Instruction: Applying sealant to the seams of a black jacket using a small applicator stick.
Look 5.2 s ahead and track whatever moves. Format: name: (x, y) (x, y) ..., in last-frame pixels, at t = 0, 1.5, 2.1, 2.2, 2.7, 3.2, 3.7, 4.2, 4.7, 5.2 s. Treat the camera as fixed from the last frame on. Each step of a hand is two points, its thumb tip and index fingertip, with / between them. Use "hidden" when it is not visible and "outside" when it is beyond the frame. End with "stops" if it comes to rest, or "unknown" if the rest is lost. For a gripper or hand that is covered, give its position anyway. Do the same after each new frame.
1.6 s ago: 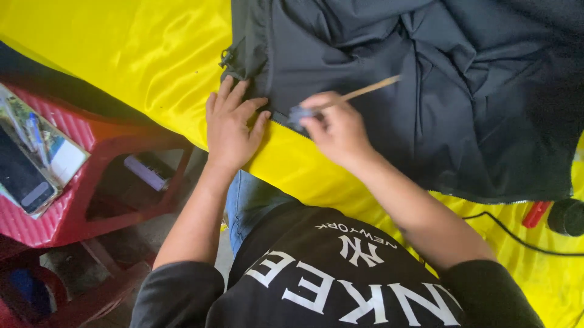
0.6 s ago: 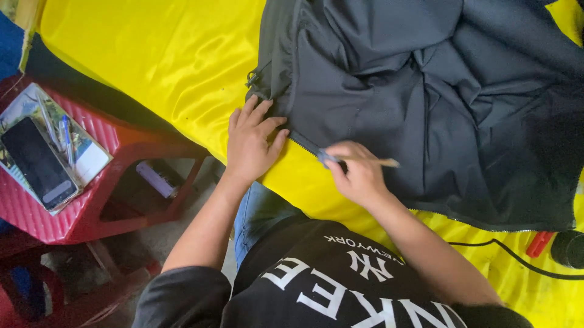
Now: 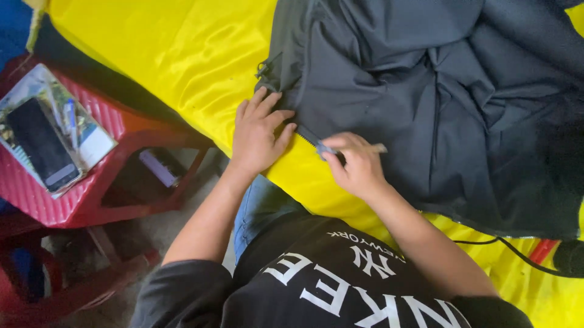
wooden applicator stick with blue-gray cloth wad: (351, 149) (383, 157) (411, 175) (421, 170) (380, 156) (353, 145) (385, 157) (396, 179) (398, 182) (375, 177)
left hand: (293, 125)/(291, 117) (298, 126)/(292, 115) (330, 145)/(320, 113) (331, 145)/(320, 113) (333, 145)/(321, 113) (331, 137)/(323, 110) (319, 131)/(309, 100) (322, 134)/(312, 103) (328, 141)/(314, 104) (326, 142)/(316, 106)
right hand: (323, 154)/(324, 146) (342, 166)/(344, 157) (365, 179)/(369, 173) (370, 180)/(375, 176) (346, 168)/(354, 168) (332, 151)/(340, 150) (345, 152)/(348, 146) (359, 171)/(359, 164) (355, 179)/(354, 173) (341, 170)/(344, 166)

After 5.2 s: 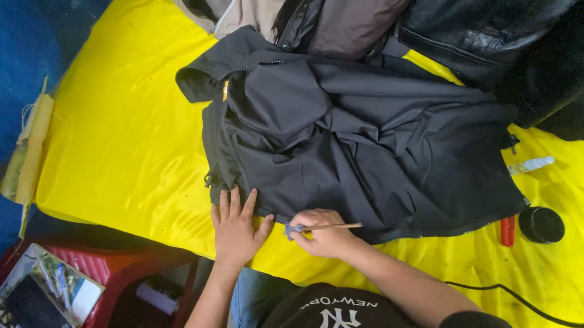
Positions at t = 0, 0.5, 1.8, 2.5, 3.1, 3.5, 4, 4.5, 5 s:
wooden applicator stick with blue-gray cloth wad: (322, 228) (335, 202) (322, 216) (305, 215) (297, 218) (314, 229) (317, 229) (291, 218) (294, 204)
left hand: (274, 216)/(257, 191) (314, 233)/(295, 199) (288, 219)/(272, 194) (266, 214)/(247, 196) (266, 212)/(247, 194) (268, 211)/(249, 194) (266, 210)/(249, 195) (254, 207)/(246, 194) (246, 203)/(243, 196)
right hand: (293, 233)/(294, 229) (309, 223)/(312, 224) (299, 226)/(301, 220) (281, 219)/(278, 211) (281, 223)/(283, 216) (301, 232)/(303, 227) (298, 233)/(300, 227) (274, 222)/(274, 214) (271, 212)/(270, 207)

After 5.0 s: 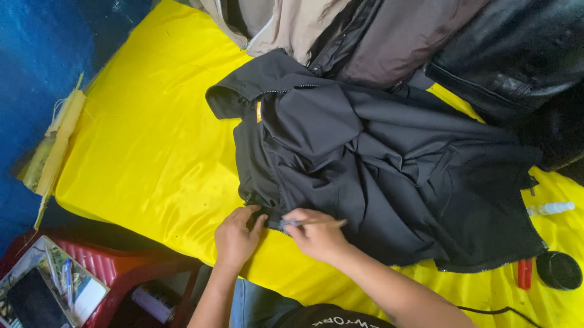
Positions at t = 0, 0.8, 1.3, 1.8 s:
wooden applicator stick with blue-gray cloth wad: (312, 223) (306, 237) (293, 230) (288, 230)
left hand: (264, 216)/(260, 210) (264, 215)/(259, 208) (271, 222)/(265, 214) (275, 221)/(271, 207)

